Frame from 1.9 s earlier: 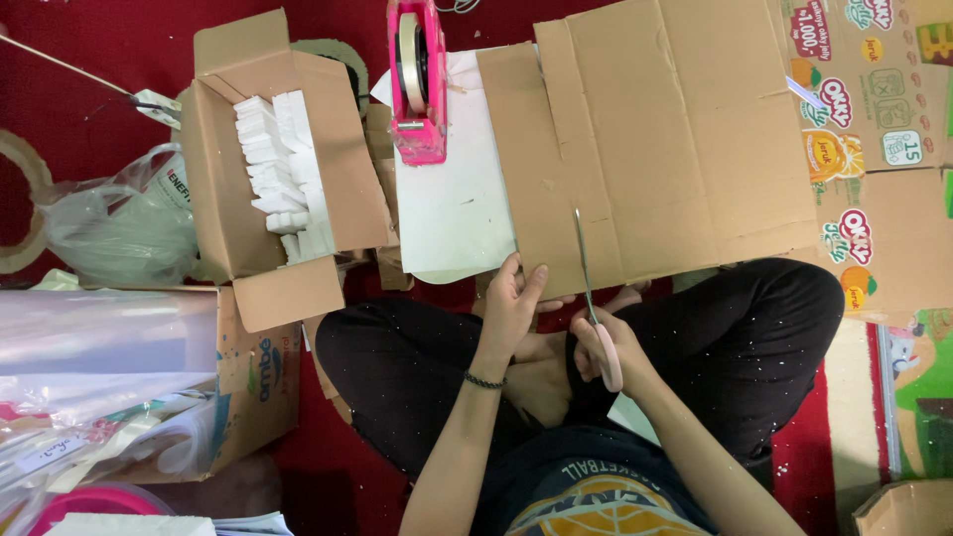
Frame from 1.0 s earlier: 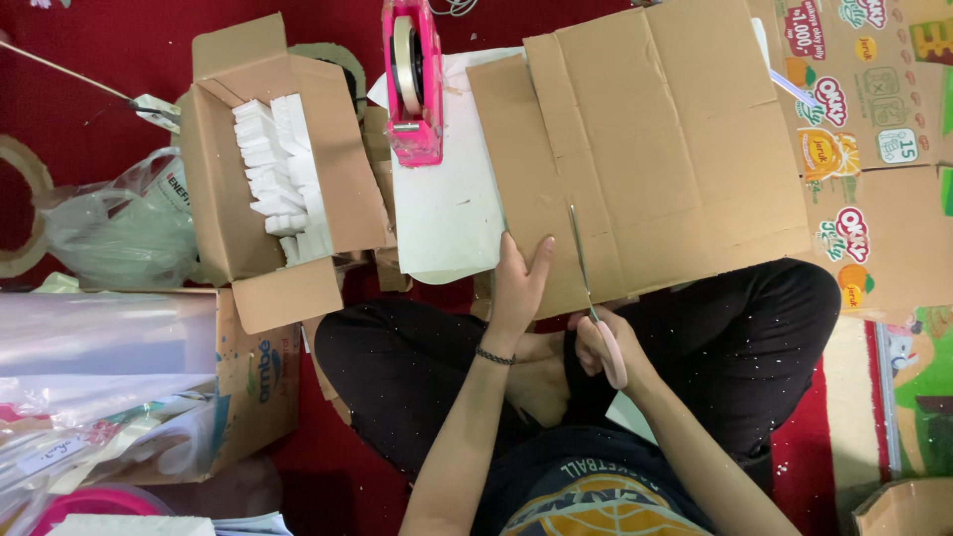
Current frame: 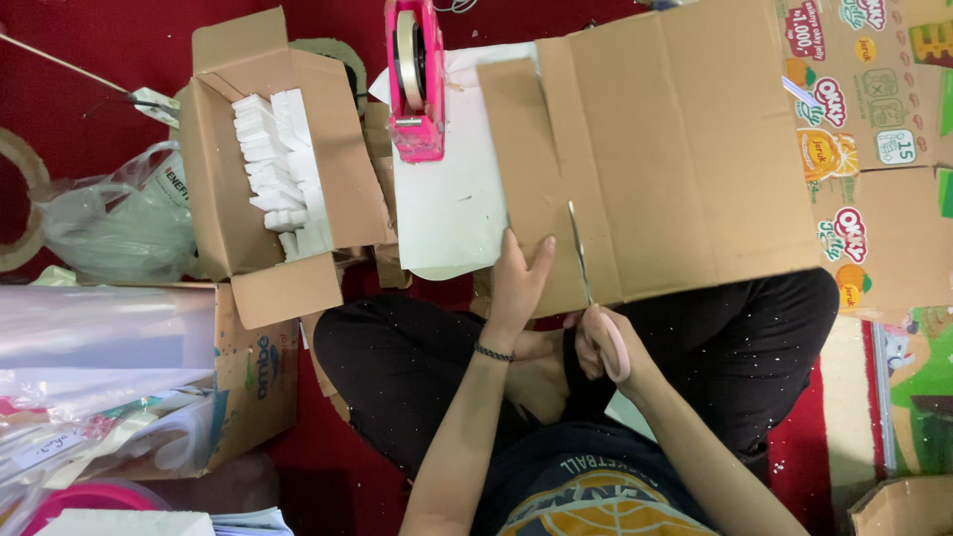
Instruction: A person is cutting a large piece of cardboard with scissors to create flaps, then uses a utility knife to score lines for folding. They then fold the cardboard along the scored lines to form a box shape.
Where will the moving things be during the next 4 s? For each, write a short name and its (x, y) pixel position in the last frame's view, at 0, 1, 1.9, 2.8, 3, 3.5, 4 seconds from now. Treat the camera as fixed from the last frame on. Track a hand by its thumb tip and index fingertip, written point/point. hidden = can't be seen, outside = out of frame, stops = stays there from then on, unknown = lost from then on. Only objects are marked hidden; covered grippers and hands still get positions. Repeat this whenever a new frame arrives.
large cardboard sheet: (675, 155) (668, 160) (678, 171) (670, 168) (668, 172) (666, 162) (657, 168)
pink-handled scissors: (591, 302) (589, 310) (584, 294) (581, 294) (580, 296) (576, 284) (572, 282)
cardboard strip: (530, 186) (522, 191) (513, 215) (501, 220) stops
left hand: (557, 234)/(526, 225) (543, 224)/(520, 220) (547, 254)/(533, 252) (538, 222)/(517, 205) (535, 220)/(517, 208) stops
right hand: (584, 300)/(572, 334) (581, 311)/(580, 358) (576, 310)/(567, 339) (584, 303)/(564, 335) (572, 313)/(562, 340) (578, 299)/(558, 316) (565, 298)/(556, 319)

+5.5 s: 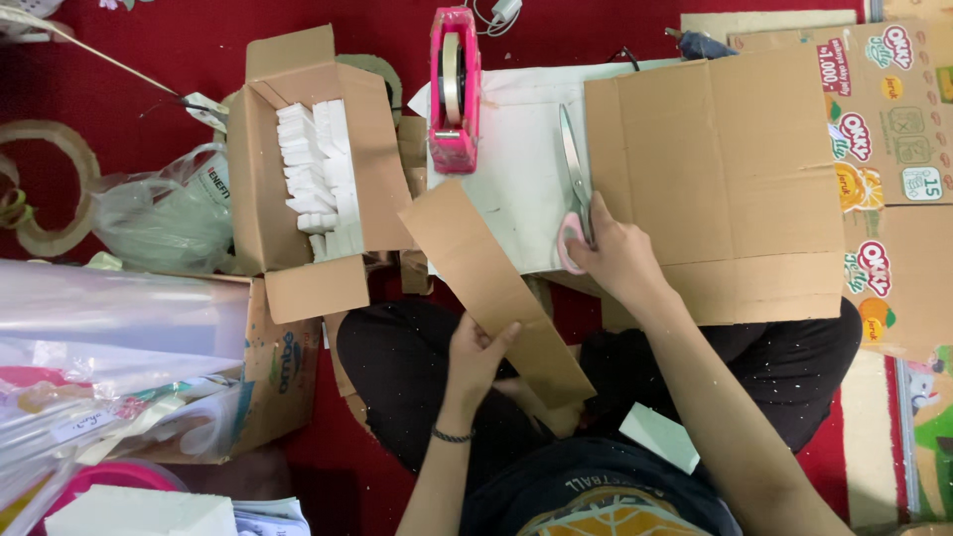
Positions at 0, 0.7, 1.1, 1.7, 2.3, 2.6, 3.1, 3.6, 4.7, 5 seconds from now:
large cardboard sheet: (715, 191) (715, 191) (715, 191) (715, 191) (717, 193) (714, 212) (512, 146) (469, 152) (395, 218) (384, 205)
pink-handled scissors: (578, 191) (567, 189) (573, 189) (555, 184) (555, 184) (555, 184) hidden hidden hidden (576, 211)
cardboard strip: (497, 295) (552, 367) (546, 319) (606, 300) stops
white foam block: (660, 438) (660, 438) (660, 438) (660, 438) (660, 438) (660, 438) (660, 438) (832, 249) (798, 167) (798, 167)
left hand: (520, 324)/(500, 300) (549, 383)/(549, 365) (565, 321)/(547, 318) (572, 277)/(546, 258) (620, 284)/(603, 282) (647, 287)/(645, 258) (522, 308)/(515, 270) (497, 316)/(502, 324) (499, 302)/(486, 279) (500, 299)/(483, 270)
right hand: (564, 247)/(592, 202) (609, 239)/(581, 184) (590, 237)/(592, 219) (627, 205)/(626, 194) (835, 274)/(848, 262) (860, 269)/(877, 248) (660, 437)/(661, 395) (810, 290)/(853, 248) (573, 224)/(578, 194) (571, 245)/(587, 209)

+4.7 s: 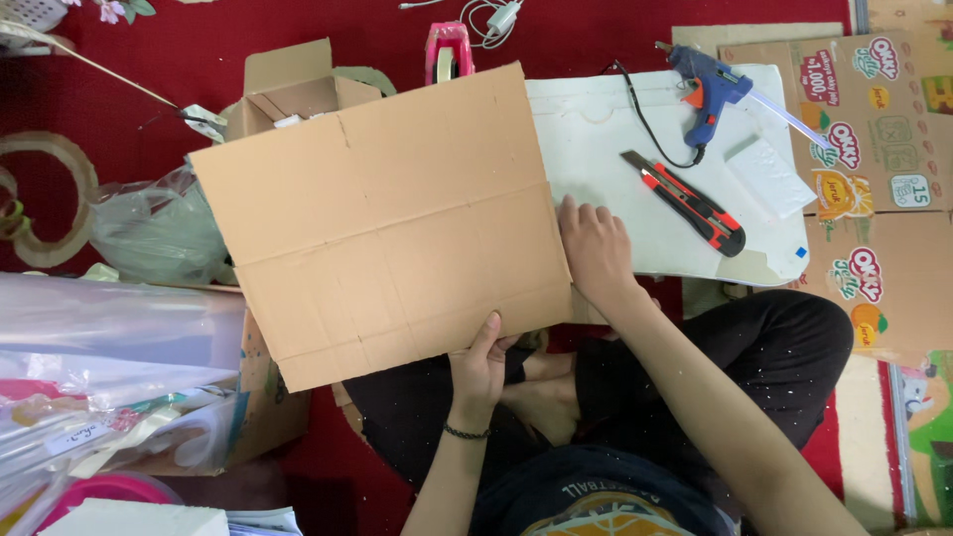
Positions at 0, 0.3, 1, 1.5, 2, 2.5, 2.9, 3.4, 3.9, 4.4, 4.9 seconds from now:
large cardboard sheet: (390, 231) (379, 217) (416, 171) (456, 185) (571, 243) (604, 226) (665, 128) (681, 161) (664, 183) (668, 184) (672, 183)
pink-handled scissors: hidden (568, 223) (655, 331) (628, 339) (843, 204) (788, 186) (823, 203) (805, 269) (678, 397) (615, 380) (605, 348)
left hand: (493, 313)/(480, 290) (495, 310)/(477, 281) (528, 294)/(524, 272) (547, 282)/(537, 256) (467, 309)/(454, 311) (485, 283)/(470, 280) (529, 260)/(515, 210) (544, 259)/(526, 216) (545, 275)/(532, 252) (564, 299)/(562, 301) (580, 301)/(578, 304)
right hand: (567, 234)/(571, 205) (565, 256)/(579, 220) (681, 385)/(638, 323) (675, 416)/(607, 332) (788, 265)/(785, 219) (722, 234)/(748, 210) (750, 206)/(780, 212) (734, 288)/(758, 282) (698, 445)/(655, 411) (619, 402)/(595, 401) (602, 367)/(582, 358)

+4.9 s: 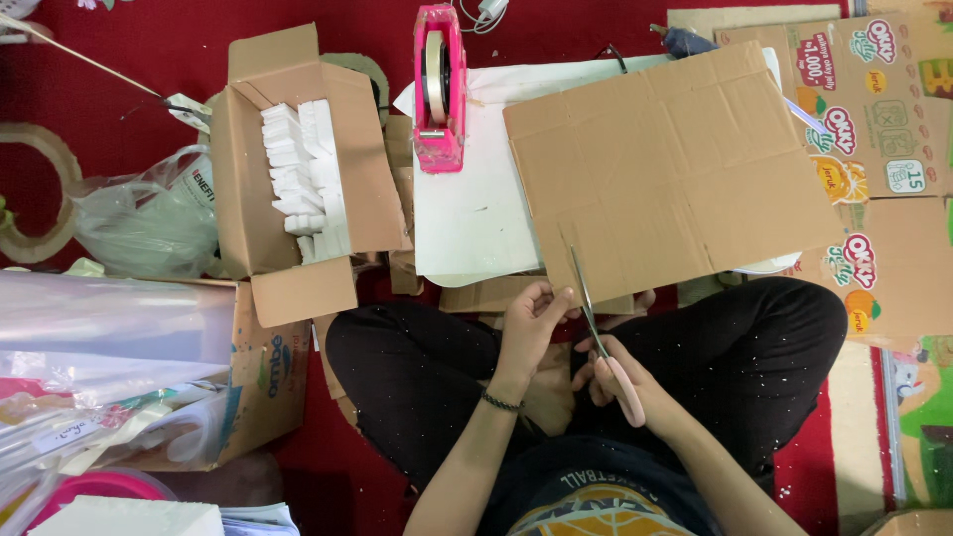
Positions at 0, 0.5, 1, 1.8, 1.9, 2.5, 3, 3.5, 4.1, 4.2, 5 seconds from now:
pink-handled scissors: (599, 339) (598, 334) (596, 333) (593, 314) (592, 314) (592, 314) (588, 309) (590, 309) (591, 303) (591, 302) (594, 327)
left hand: (574, 292)/(572, 295) (576, 293)/(578, 294) (575, 294)/(576, 295) (551, 255)/(554, 280) (550, 255)/(552, 279) (547, 259)/(552, 281) (551, 262)/(558, 281) (552, 246)/(548, 258) (548, 220)/(554, 250) (550, 221)/(554, 251) (547, 218)/(537, 251)
right hand: (596, 358)/(577, 349) (595, 356)/(581, 356) (590, 363)/(585, 364) (588, 336)/(578, 337) (586, 335)/(577, 335) (582, 339)/(583, 344) (577, 331)/(577, 339) (576, 336)/(578, 340) (577, 326)/(582, 345) (578, 327)/(582, 347) (593, 355)/(575, 348)

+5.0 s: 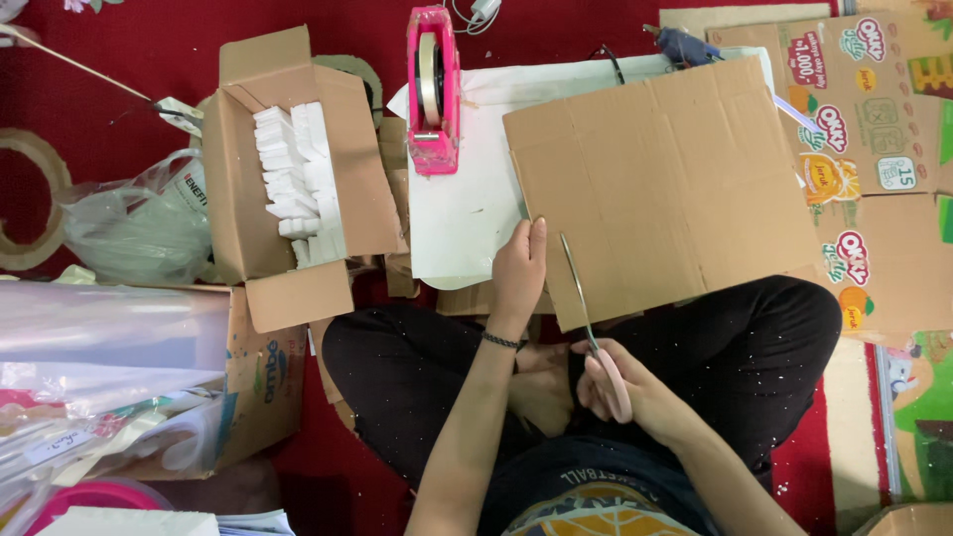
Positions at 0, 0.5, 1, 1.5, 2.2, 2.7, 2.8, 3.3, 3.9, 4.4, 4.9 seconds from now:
large cardboard sheet: (663, 191) (668, 196) (678, 194) (674, 194) (675, 185) (671, 193) (673, 193) (668, 193) (669, 195) (670, 195) (681, 206)
pink-handled scissors: (590, 331) (587, 311) (585, 290) (577, 287) (579, 279) (579, 285) (580, 285) (573, 281) (575, 282) (576, 282) (580, 275)
left hand: (541, 222)/(532, 255) (543, 232)/(550, 263) (549, 234)/(551, 267) (544, 235)/(552, 267) (547, 229)/(556, 260) (536, 205)/(532, 210) (539, 211)/(548, 228) (530, 217)/(539, 244) (532, 214)/(540, 244) (535, 216)/(545, 244) (545, 220)/(551, 253)
right hand: (589, 359)/(571, 352) (580, 345)/(563, 326) (579, 323)/(564, 305) (571, 327)/(559, 307) (571, 315)/(562, 301) (572, 330)/(565, 318) (576, 329)/(568, 317) (568, 335)/(562, 317) (571, 334)/(565, 321) (569, 327)/(562, 316) (571, 334)/(560, 313)

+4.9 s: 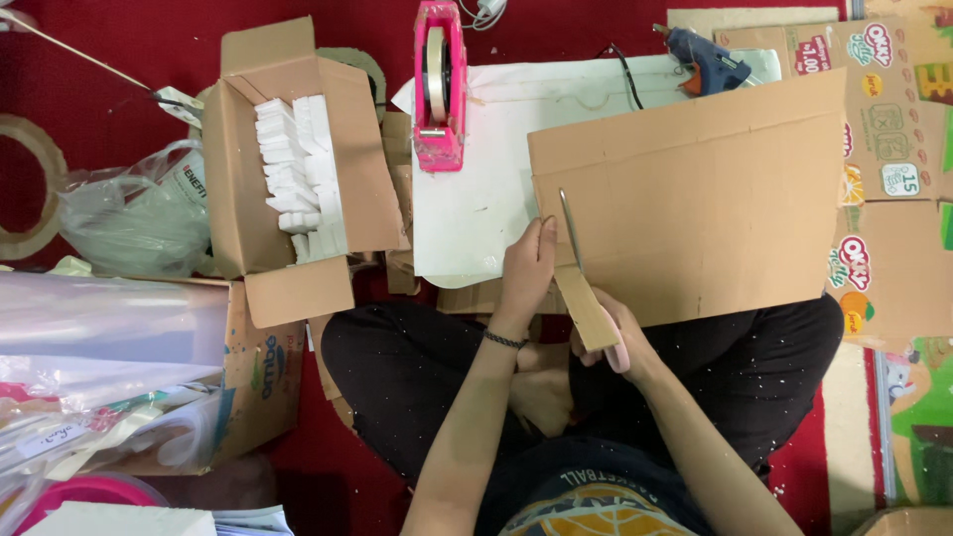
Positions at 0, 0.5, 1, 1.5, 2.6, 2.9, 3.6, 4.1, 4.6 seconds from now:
pink-handled scissors: (584, 275) (580, 276) (589, 276) (580, 273) (578, 274) (578, 273) (576, 267) (576, 265) (575, 257)
left hand: (550, 219)/(555, 253) (547, 219)/(553, 251) (556, 226)/(568, 240) (547, 228)/(561, 240) (548, 216)/(549, 209) (537, 187)/(548, 208) (540, 195)/(541, 230) stops
right hand: (574, 335)/(563, 314) (574, 326)/(570, 313) (585, 306)/(571, 309) (575, 306)/(565, 304) (568, 303)/(564, 297) (568, 309)/(562, 299) (562, 301)/(560, 300) (561, 297)/(561, 294) (558, 296)/(561, 286)

